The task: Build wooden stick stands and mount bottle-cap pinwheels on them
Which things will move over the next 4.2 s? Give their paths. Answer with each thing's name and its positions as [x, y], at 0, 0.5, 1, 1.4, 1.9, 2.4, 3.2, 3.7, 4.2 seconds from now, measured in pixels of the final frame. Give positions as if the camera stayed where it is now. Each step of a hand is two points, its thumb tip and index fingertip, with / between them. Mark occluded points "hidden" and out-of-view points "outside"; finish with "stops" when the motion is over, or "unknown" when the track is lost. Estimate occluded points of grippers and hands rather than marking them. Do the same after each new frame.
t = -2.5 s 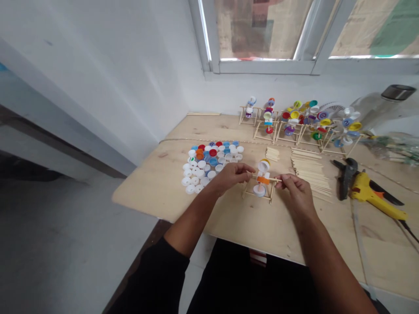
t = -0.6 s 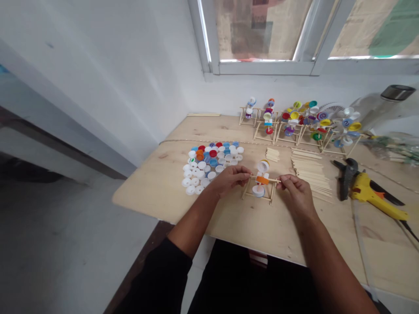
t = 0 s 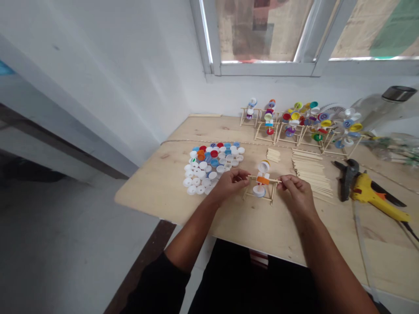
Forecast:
left hand: [251, 183]/[251, 177] [246, 194]/[248, 194] [247, 192]/[248, 193] [247, 191]/[248, 193] [244, 193]/[249, 193] stops
right hand: [281, 177]/[278, 184] [282, 177]/[278, 184] [282, 177]/[278, 183] [282, 177]/[279, 184] [283, 178]/[279, 183] [282, 178]/[278, 183] [284, 176]/[279, 181] [308, 187]/[304, 182] [276, 203]/[276, 202]

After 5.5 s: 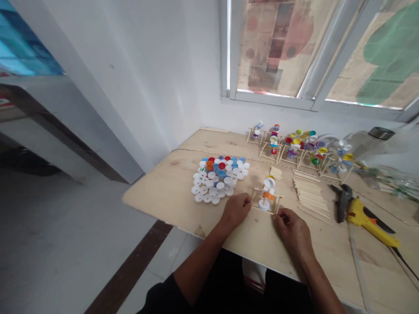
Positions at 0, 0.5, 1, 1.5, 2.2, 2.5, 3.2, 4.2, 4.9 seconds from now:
multicolored bottle-cap pinwheel: [268, 194] [264, 187] [253, 167] [242, 153] [233, 135] stops
wooden stick stand: [265, 203] [262, 197] [251, 179] [239, 164] [233, 145] [232, 141] stops
left hand: [248, 205]/[251, 208] [244, 199]/[248, 201] [234, 180]/[237, 183] [225, 166]/[228, 167] [221, 148]/[224, 148] [222, 145]/[224, 145] [223, 142]/[225, 143] stops
right hand: [277, 216]/[276, 216] [273, 209]/[273, 211] [263, 188]/[263, 191] [253, 172]/[252, 175] [243, 151]/[242, 153] [241, 148]/[240, 149] [241, 145]/[239, 146] [243, 153]/[240, 152] [239, 150]/[237, 147]

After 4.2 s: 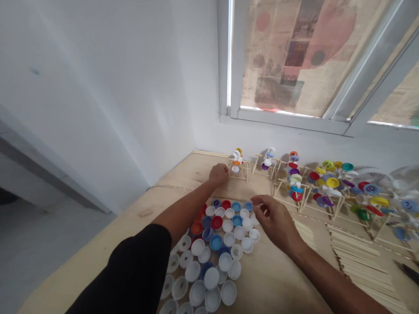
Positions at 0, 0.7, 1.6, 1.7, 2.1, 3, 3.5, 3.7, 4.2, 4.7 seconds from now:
multicolored bottle-cap pinwheel: [236, 160] [237, 161] [239, 158] [240, 158] [240, 156] [242, 155] [240, 155] [237, 155] [237, 154] [268, 205]
wooden stick stand: [238, 172] [239, 172] [242, 169] [243, 169] [244, 166] [243, 166] [242, 165] [240, 167] [238, 169] [270, 230]
left hand: [225, 176]/[228, 174] [225, 176]/[228, 175] [229, 173]/[231, 172] [230, 172]/[232, 171] [230, 169]/[233, 169] [231, 169]/[234, 168] [230, 169]/[232, 169] [228, 169]/[230, 168] [224, 170]/[228, 170] [246, 233]/[252, 231]
right hand: [256, 208]/[250, 203] [247, 191]/[243, 185] [247, 183]/[244, 182] [248, 183]/[245, 181] [249, 180]/[245, 179] [248, 181]/[245, 178] [247, 178]/[243, 175] [244, 177]/[241, 176] [244, 182]/[238, 177] [289, 273]/[274, 251]

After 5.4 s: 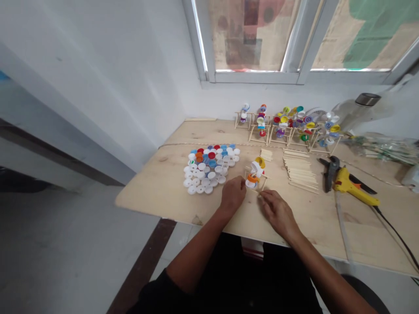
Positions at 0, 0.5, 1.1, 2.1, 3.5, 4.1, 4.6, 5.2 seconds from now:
multicolored bottle-cap pinwheel: [255, 173] [254, 172] [256, 161] hidden [260, 166] stops
wooden stick stand: [255, 187] [254, 188] [255, 187] [255, 189] [256, 196] stops
left hand: [241, 186]/[245, 185] [240, 187]/[244, 186] [240, 187]/[244, 187] [240, 191]/[244, 191] [244, 200]/[245, 202] [245, 202]/[245, 205] [246, 198]/[246, 197] [247, 197]/[247, 199]
right hand: [265, 203]/[257, 196] [264, 176]/[263, 175] [267, 164]/[264, 165] unknown

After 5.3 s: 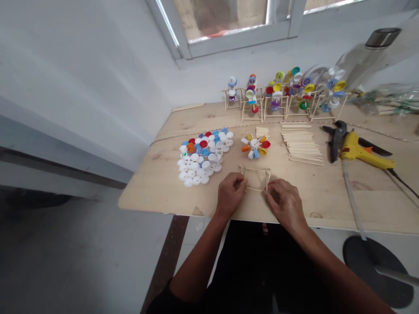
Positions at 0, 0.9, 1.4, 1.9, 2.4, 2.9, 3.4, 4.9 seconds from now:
right hand: [266, 191]/[266, 194] [267, 193]/[267, 196] [266, 193]/[266, 195] [268, 191]/[267, 191] [271, 188]/[271, 190] stops

